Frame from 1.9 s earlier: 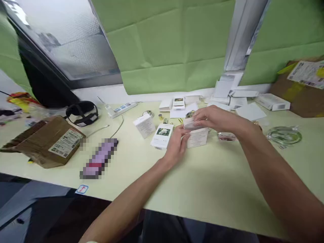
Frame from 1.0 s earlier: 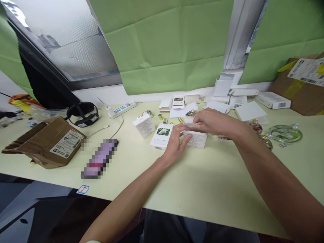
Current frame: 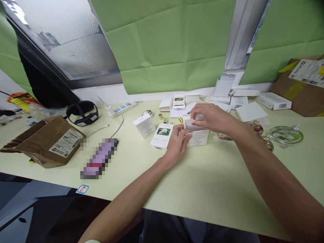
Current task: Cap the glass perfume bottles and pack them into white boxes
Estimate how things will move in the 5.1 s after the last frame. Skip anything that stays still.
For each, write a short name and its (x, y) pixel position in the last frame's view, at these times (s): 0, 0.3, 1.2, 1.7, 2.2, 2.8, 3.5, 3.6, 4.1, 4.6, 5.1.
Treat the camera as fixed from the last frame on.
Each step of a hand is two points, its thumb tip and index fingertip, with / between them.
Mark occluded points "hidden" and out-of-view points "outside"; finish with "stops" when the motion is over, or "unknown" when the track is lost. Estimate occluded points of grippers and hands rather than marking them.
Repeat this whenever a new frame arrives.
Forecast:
open white box with printed text: (197, 135) (198, 135) (199, 134) (197, 133) (193, 133) (193, 134) (187, 131) stops
round glass perfume bottle with yellowish floral print: (267, 144) (267, 144) (267, 144) (267, 144) (267, 144) (267, 144) (267, 144) (267, 144) (267, 144) (266, 145) (217, 152)
small silver collar: hidden hidden hidden hidden hidden hidden (284, 149) (285, 148) (307, 148) (306, 132) (239, 128)
left hand: (190, 137)/(192, 133) (190, 137)/(193, 133) (191, 138)/(193, 132) (189, 136)/(191, 131) (189, 136)/(185, 124) (187, 136)/(182, 121) (184, 134)/(173, 117) (184, 134)/(173, 117) (228, 161)/(240, 141) (262, 149)/(264, 134) (229, 160)/(221, 141)

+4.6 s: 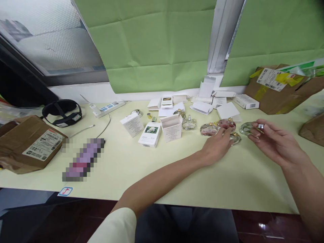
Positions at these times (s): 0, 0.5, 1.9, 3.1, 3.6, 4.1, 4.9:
open white box with printed text: (172, 128) (172, 128) (172, 128) (172, 128) (172, 128) (172, 128) (166, 119)
round glass perfume bottle with yellowish floral print: (234, 138) (197, 146) (189, 144) (191, 147) (193, 144) (196, 144) (197, 143)
small silver collar: (261, 126) (214, 125) (194, 139) hidden (186, 135) (177, 136) (179, 134)
left hand: (233, 142)/(234, 130) (207, 153)/(201, 137) (195, 147)/(189, 135) (193, 142)/(195, 138) (188, 138)/(189, 133) (180, 137)/(182, 134) (174, 122)/(166, 111)
right hand: (260, 127)/(256, 122) (216, 126)/(213, 124) (197, 140)/(195, 135) (190, 158)/(184, 141) (191, 153)/(187, 134) (198, 154)/(190, 134) (197, 150)/(189, 136)

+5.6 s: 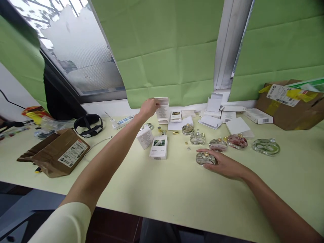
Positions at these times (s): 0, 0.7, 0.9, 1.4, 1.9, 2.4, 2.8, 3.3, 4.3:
open white box with printed text: (163, 110) (147, 115) stops
round glass perfume bottle with yellowish floral print: (206, 159) (205, 158) (205, 158) (205, 158) (200, 158) stops
small gold spray nozzle: (186, 142) (186, 142) (186, 142) (186, 142) (186, 142) (199, 152) (201, 151) (215, 142) (208, 148)
left hand: (159, 106)/(159, 107) (144, 113)/(144, 113) (145, 116)/(145, 113) (172, 133)/(174, 131) (185, 142)/(187, 143) (197, 155)/(200, 151) (198, 157)/(199, 147) (199, 160)/(198, 148) (199, 162)/(199, 150)
right hand: (206, 164)/(199, 151) (206, 163)/(198, 151) (206, 163)/(199, 151) (205, 163)/(198, 150) (201, 163)/(195, 149) (205, 154)/(205, 145) (203, 157)/(201, 151) (215, 143)/(210, 141) (210, 150)/(208, 147)

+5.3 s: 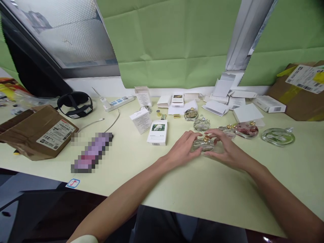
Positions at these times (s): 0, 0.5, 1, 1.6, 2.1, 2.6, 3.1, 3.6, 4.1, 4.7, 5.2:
tall gold bottle cap: (177, 115) (177, 115) (177, 115) (177, 115) (180, 115) (181, 112) (206, 127) (204, 135) stops
left hand: (203, 149)/(204, 136) (200, 146)/(206, 129) (200, 145)/(208, 131) (201, 145)/(203, 126) (176, 118)/(180, 114) (181, 116)/(184, 112) (207, 133)/(215, 126) (205, 138)/(204, 139) (158, 105)/(155, 99) (166, 115)/(160, 110) (173, 130)/(172, 120)
right hand: (206, 153)/(206, 132) (208, 146)/(202, 134) (208, 146)/(203, 136) (208, 146)/(202, 134) (206, 148)/(204, 128) (206, 147)/(207, 125) (207, 148)/(208, 125) (205, 147)/(201, 132) (205, 147)/(205, 128) (205, 147)/(204, 128) (205, 149)/(203, 131)

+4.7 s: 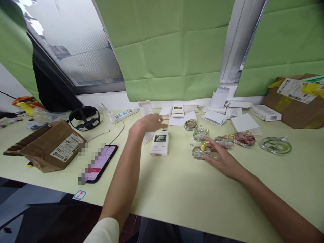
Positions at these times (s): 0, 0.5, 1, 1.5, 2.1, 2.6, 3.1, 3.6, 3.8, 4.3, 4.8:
open white box with printed text: (146, 108) (146, 108) (146, 108) (146, 108) (146, 108) (148, 107) (150, 102) (200, 148) (206, 136) (203, 139) (205, 135)
round glass perfume bottle with yellowish floral print: (201, 153) (202, 153) (202, 153) (202, 153) (201, 153) (201, 152) (202, 152) (237, 106) (239, 103) (230, 107) (229, 104)
tall gold bottle cap: (204, 146) (204, 146) (204, 146) (204, 146) (203, 147) (203, 146) (206, 146) (256, 87) (259, 83) (242, 89) (244, 83)
white box with green flower picture: (159, 142) (165, 147) (171, 151) stops
closed white box with printed text: (148, 137) (148, 137) (148, 137) (144, 134) (141, 132) stops
left hand: (167, 127)/(162, 122) (174, 141)/(174, 131) (171, 126)/(168, 119) (145, 129)/(150, 123) (144, 108)/(142, 102) (146, 110)/(146, 103) (148, 103)/(145, 103) (199, 126)/(190, 133) (203, 132)/(197, 138) (195, 136)/(197, 133) (195, 126)/(196, 126)
right hand: (205, 157)/(204, 139) (205, 159)/(203, 141) (205, 158)/(203, 141) (206, 158)/(203, 143) (205, 157)/(202, 143) (205, 157)/(201, 143) (208, 155)/(204, 145) (242, 108)/(235, 97) (244, 105)/(239, 97) (233, 109)/(227, 100) (233, 107)/(227, 96)

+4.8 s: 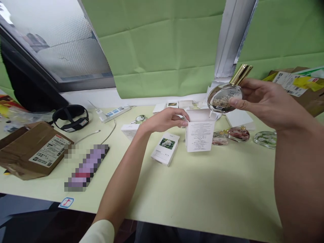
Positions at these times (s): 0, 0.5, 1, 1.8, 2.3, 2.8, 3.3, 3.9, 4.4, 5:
open white box with printed text: (200, 133) (204, 135) (196, 145) (198, 147) (198, 149) (197, 150) (198, 151) (200, 150) stops
round glass perfume bottle with yellowish floral print: (225, 99) (225, 97) (212, 125) (202, 129) (199, 132) (197, 137) (198, 140) (199, 144) (199, 144) (200, 147)
tall gold bottle cap: (241, 75) (244, 69) (217, 107) (207, 118) (201, 125) (202, 133) (201, 137) (199, 142) (199, 142) (200, 146)
left hand: (189, 124)/(190, 124) (191, 125)/(190, 123) (191, 135)/(195, 136) (191, 137)/(193, 133) (194, 142)/(195, 133) (195, 144)/(196, 138) (189, 145)/(195, 140) (192, 140)/(199, 137) (195, 143)/(200, 135) (196, 144)/(200, 144)
right hand: (229, 101)/(223, 90) (230, 100)/(223, 85) (222, 127)/(223, 117) (206, 133)/(212, 127) (203, 138)/(209, 133) (201, 138)/(201, 137) (198, 147)/(207, 149) (220, 134)/(212, 130) (212, 147)/(211, 143) (210, 147)/(204, 138)

